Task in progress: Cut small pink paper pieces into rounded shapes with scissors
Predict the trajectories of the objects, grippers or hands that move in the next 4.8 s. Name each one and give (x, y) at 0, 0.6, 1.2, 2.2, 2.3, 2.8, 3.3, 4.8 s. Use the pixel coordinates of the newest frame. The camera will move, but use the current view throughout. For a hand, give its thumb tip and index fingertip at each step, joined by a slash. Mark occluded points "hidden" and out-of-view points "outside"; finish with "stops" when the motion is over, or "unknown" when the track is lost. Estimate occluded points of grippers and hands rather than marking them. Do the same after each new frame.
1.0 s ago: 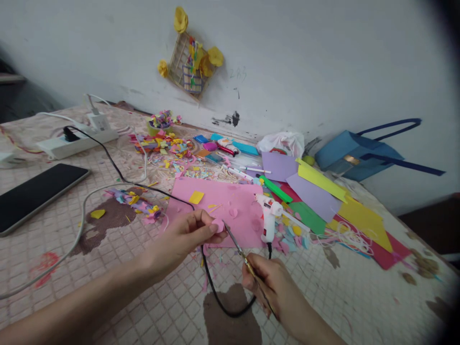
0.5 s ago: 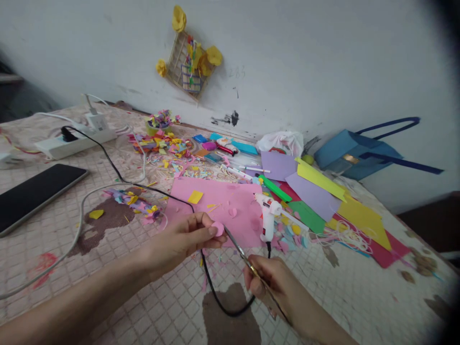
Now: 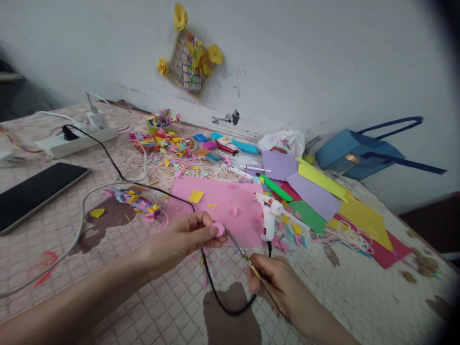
gold-handled scissors: (249, 263) (249, 261) (249, 260) (254, 238) (252, 238) (248, 239) (240, 244) (240, 262)
small rounded pink paper piece: (218, 229) (217, 230) (217, 229) hidden hidden hidden (225, 258) (216, 224)
left hand: (223, 229)/(217, 234) (223, 230)/(217, 236) (223, 230)/(215, 236) (212, 246)/(233, 251) (214, 252)/(234, 258) (216, 242)/(233, 237) (230, 254)/(222, 263) (220, 224)/(214, 232)
right hand: (243, 275)/(260, 290) (247, 272)/(257, 287) (246, 273)/(253, 289) (243, 234)/(235, 251) (244, 233)/(237, 258) (232, 249)/(240, 261) (223, 263)/(232, 265) (235, 270)/(246, 289)

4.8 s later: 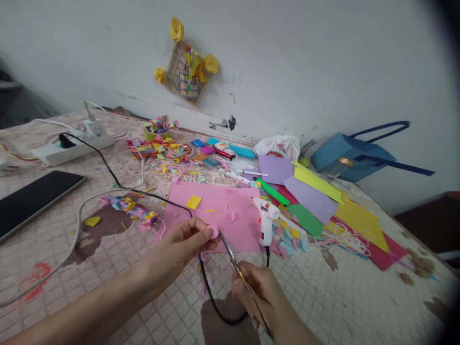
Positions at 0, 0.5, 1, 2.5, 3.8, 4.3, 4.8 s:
gold-handled scissors: (237, 268) (237, 268) (238, 269) (244, 265) (240, 236) (244, 231) (237, 235)
small rounded pink paper piece: (213, 231) (212, 232) (212, 231) (211, 231) (218, 240) (216, 237) (218, 242)
left hand: (217, 230)/(211, 239) (217, 229)/(212, 237) (216, 230)/(211, 237) (214, 228)/(210, 238) (219, 237)/(218, 247) (217, 234)/(216, 245) (223, 240)/(219, 254)
right hand: (232, 277)/(245, 297) (228, 276)/(244, 294) (228, 277)/(244, 295) (237, 278)/(250, 294) (227, 245)/(224, 247) (230, 238)/(230, 245) (220, 243)/(226, 254)

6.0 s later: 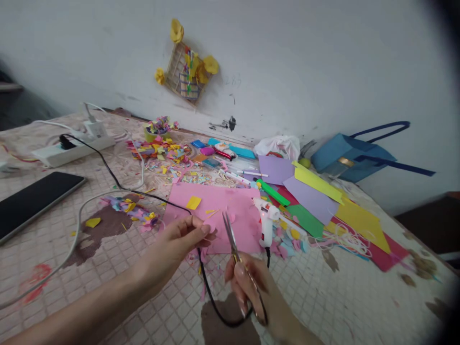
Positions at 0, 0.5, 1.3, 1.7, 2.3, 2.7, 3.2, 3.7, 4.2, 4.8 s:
gold-handled scissors: (236, 258) (227, 268) (249, 252) (251, 261) (243, 278) (236, 274) (235, 272) (237, 273) (249, 280) (253, 281)
small rounded pink paper piece: (210, 227) (207, 226) (218, 243) (218, 241) (214, 233) (213, 234) (213, 235) (214, 235) (217, 238) (217, 245)
left hand: (212, 226)/(209, 236) (209, 224)/(206, 234) (222, 241)/(216, 254) (220, 240)/(216, 252) (216, 233)/(214, 240) (216, 234)/(213, 242) (215, 235)/(214, 243) (216, 236)/(214, 245) (219, 238)/(213, 246) (221, 245)/(214, 254)
right hand: (233, 261)/(230, 283) (226, 275)/(222, 295) (228, 259)/(231, 264) (246, 267)/(239, 279) (241, 285)/(242, 305) (235, 284)/(238, 303) (231, 283)/(238, 302) (232, 284)/(238, 302) (247, 295)/(251, 309) (255, 296)/(266, 311)

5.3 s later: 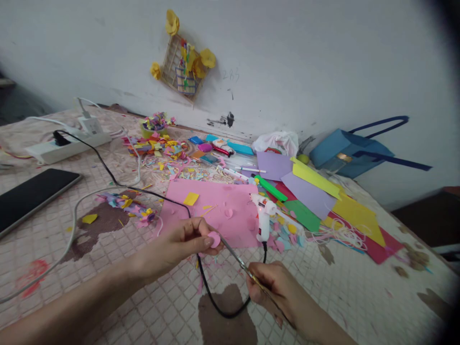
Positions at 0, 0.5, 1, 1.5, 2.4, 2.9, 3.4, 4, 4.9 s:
gold-handled scissors: (249, 273) (250, 273) (255, 251) (237, 231) (241, 236) (241, 234) (237, 237) (238, 237) (223, 260)
small rounded pink paper piece: (213, 240) (213, 240) (211, 234) (215, 241) (216, 250) (216, 240) (218, 244) (215, 241) (201, 218)
left hand: (218, 240)/(210, 248) (218, 240)/(210, 248) (217, 234)/(210, 242) (221, 242)/(213, 250) (219, 250)/(221, 254) (217, 237)/(211, 233) (218, 243)/(216, 239) (217, 245)/(211, 251) (206, 218)/(201, 227)
right hand: (246, 285)/(262, 300) (240, 287)/(264, 300) (251, 259)/(248, 277) (220, 245)/(222, 246) (218, 251)/(223, 255) (231, 237)/(231, 261) (220, 250)/(225, 253) (226, 244)/(230, 255) (215, 269)/(219, 285)

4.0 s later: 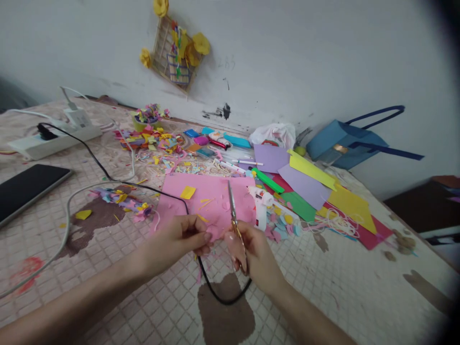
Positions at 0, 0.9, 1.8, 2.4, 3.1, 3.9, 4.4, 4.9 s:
gold-handled scissors: (236, 228) (221, 251) (214, 249) (219, 250) (228, 249) (234, 253) (237, 257) (237, 256)
small rounded pink paper piece: (213, 233) (198, 211) (195, 213) (197, 213) (202, 212) (203, 217) (205, 222) (205, 225)
left hand: (215, 236)/(208, 243) (202, 210)/(198, 219) (199, 213)/(197, 223) (201, 212)/(198, 222) (204, 214)/(199, 222) (206, 218)/(202, 225) (209, 222)/(204, 231) (210, 226)/(203, 232)
right hand: (224, 236)/(228, 247) (212, 260)/(218, 275) (206, 258)/(210, 274) (211, 259)/(217, 275) (217, 258)/(231, 275) (224, 260)/(241, 276) (228, 267)/(247, 283) (230, 265)/(249, 282)

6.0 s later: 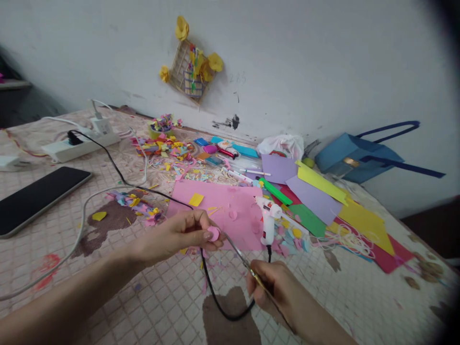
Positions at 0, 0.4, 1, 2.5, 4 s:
gold-handled scissors: (251, 270) (251, 236) (243, 232) (215, 258) (241, 236)
small rounded pink paper piece: (213, 234) (215, 230) (211, 219) (200, 216) (220, 240)
left hand: (217, 233)/(210, 238) (217, 230)/(212, 237) (212, 219)/(209, 228) (206, 216)/(200, 223) (222, 239)/(219, 249)
right hand: (242, 289)/(259, 301) (238, 244)/(237, 253) (227, 240)/(229, 248) (206, 261)/(208, 282) (222, 242)/(225, 251)

